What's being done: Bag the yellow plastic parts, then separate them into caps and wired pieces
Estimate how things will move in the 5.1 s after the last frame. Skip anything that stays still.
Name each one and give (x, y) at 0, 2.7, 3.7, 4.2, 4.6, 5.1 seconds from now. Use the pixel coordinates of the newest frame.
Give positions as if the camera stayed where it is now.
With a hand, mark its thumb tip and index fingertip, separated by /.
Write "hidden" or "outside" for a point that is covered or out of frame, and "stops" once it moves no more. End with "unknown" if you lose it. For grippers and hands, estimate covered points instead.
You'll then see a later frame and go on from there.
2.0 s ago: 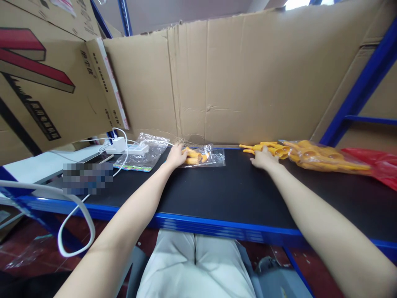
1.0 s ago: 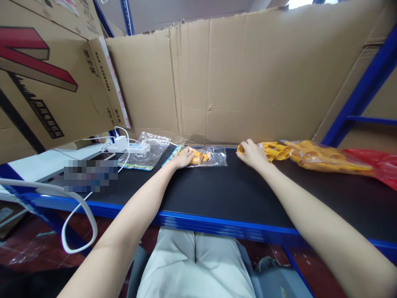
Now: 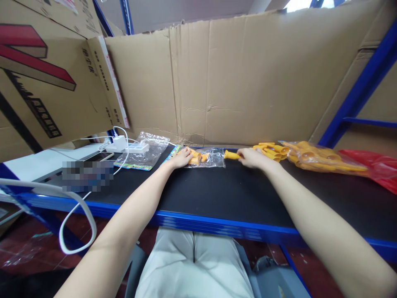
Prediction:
clear bag of yellow parts with colorful header: (199, 157) (205, 161) (206, 161) (209, 163) (206, 160) (199, 157)
yellow plastic horn-shaped part: (234, 156) (216, 164) (211, 163) (209, 167) (208, 164) hidden
right hand: (241, 159)/(237, 159) (220, 162)/(215, 157) (217, 165)/(215, 162) (217, 163)/(217, 162) (217, 158)/(214, 158) (254, 153)/(259, 150)

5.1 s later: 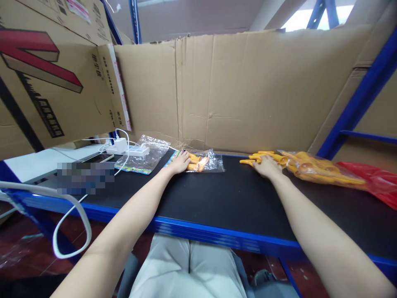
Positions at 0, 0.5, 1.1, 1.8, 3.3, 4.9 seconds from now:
clear bag of yellow parts with colorful header: (198, 162) (199, 162) (199, 162) (199, 162) (205, 167) (207, 168)
yellow plastic horn-shaped part: (249, 162) (247, 163) (234, 162) (229, 165) (223, 170) (216, 171)
left hand: (190, 159)/(191, 154) (190, 159)/(192, 155) (191, 159)/(192, 154) (192, 160)/(193, 157) (197, 156)/(200, 154) unknown
right hand: (254, 161)/(258, 158) (250, 166)/(251, 165) (238, 165)/(234, 165) (235, 171)/(235, 168) (223, 172)/(226, 171) (223, 166)/(223, 167)

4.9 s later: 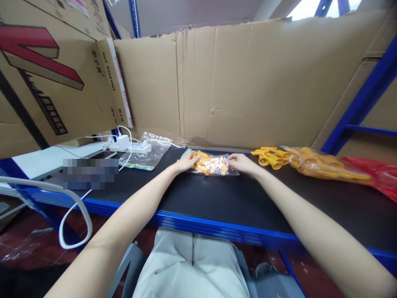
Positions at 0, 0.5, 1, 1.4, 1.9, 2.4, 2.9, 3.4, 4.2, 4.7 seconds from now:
clear bag of yellow parts with colorful header: (210, 164) (211, 164) (211, 164) (207, 166) (205, 170) (202, 174) (204, 178) (207, 179) stops
right hand: (225, 162)/(226, 163) (221, 166)/(217, 161) (226, 151)/(226, 158) (230, 156)/(231, 157) (223, 161)/(225, 167) (226, 162)/(226, 161) (221, 161)/(221, 162) (222, 162)/(219, 160) (228, 164)/(225, 166) (217, 163)/(225, 162)

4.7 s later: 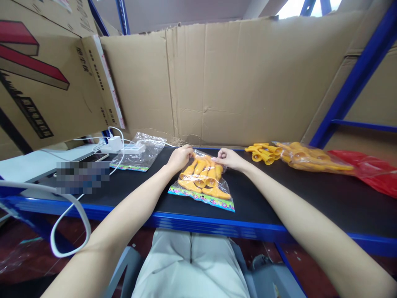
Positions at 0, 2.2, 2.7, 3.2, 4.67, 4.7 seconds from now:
clear bag of yellow parts with colorful header: (203, 180) (304, 147) stops
clear plastic bag with colorful header: (140, 152) (140, 152) (144, 151) (175, 149) (198, 156) (198, 156)
left hand: (187, 154)/(191, 159) (186, 153)/(191, 147) (175, 157)/(167, 155) (187, 162)/(188, 161) stops

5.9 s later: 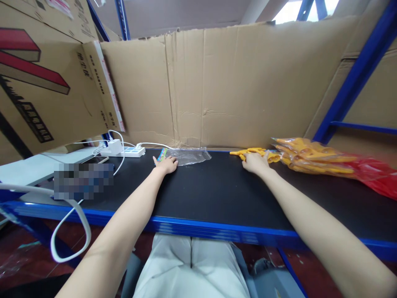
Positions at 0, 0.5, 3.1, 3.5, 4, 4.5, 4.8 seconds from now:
clear plastic bag with colorful header: (184, 156) (187, 157) (181, 158) (186, 157) (196, 157) (202, 159) (208, 159)
yellow plastic horn-shaped part: (242, 153) (231, 146) (219, 162) (212, 161) (210, 160) (199, 158) (195, 160)
left hand: (178, 160)/(178, 159) (180, 162)/(179, 159) (198, 172)/(195, 161) (202, 162)/(198, 161) (207, 155)/(206, 156) unknown
right hand: (245, 161)/(243, 158) (236, 151)/(236, 145) (228, 169)/(226, 164) (219, 167)/(218, 162) (209, 166)/(203, 158) (204, 165)/(205, 163) (201, 166)/(202, 165)

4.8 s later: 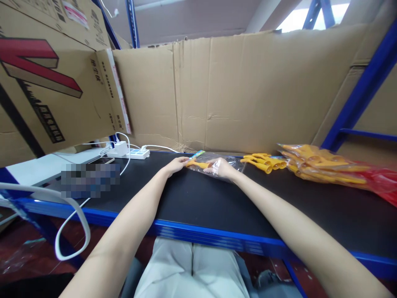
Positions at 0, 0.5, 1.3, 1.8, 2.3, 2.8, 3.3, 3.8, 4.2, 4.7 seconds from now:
clear plastic bag with colorful header: (212, 164) (212, 165) (201, 164) (191, 164) (192, 164) (199, 168) (211, 170) (211, 170) stops
yellow plastic horn-shaped part: (198, 165) (197, 165) (191, 167) (186, 167) (187, 167) (194, 171) (205, 175) (206, 174) (204, 172) hidden
yellow plastic horn-shaped part: (251, 161) (251, 161) (250, 162) (250, 163) (223, 168) (207, 167) (209, 166) (211, 166) (209, 163) (208, 163)
left hand: (188, 162)/(191, 159) (190, 161)/(192, 160) (187, 161)/(185, 168) (182, 160)/(182, 166) (183, 160)/(184, 166) (193, 163)/(194, 165) (206, 166)/(208, 164) (205, 166)/(207, 165) (203, 165)/(204, 163) (202, 165)/(204, 163)
right hand: (204, 170)/(205, 169) (205, 168)/(205, 165) (240, 155)/(243, 150) (253, 167)/(252, 165) (228, 169)/(225, 168) (212, 168)/(214, 171) unknown

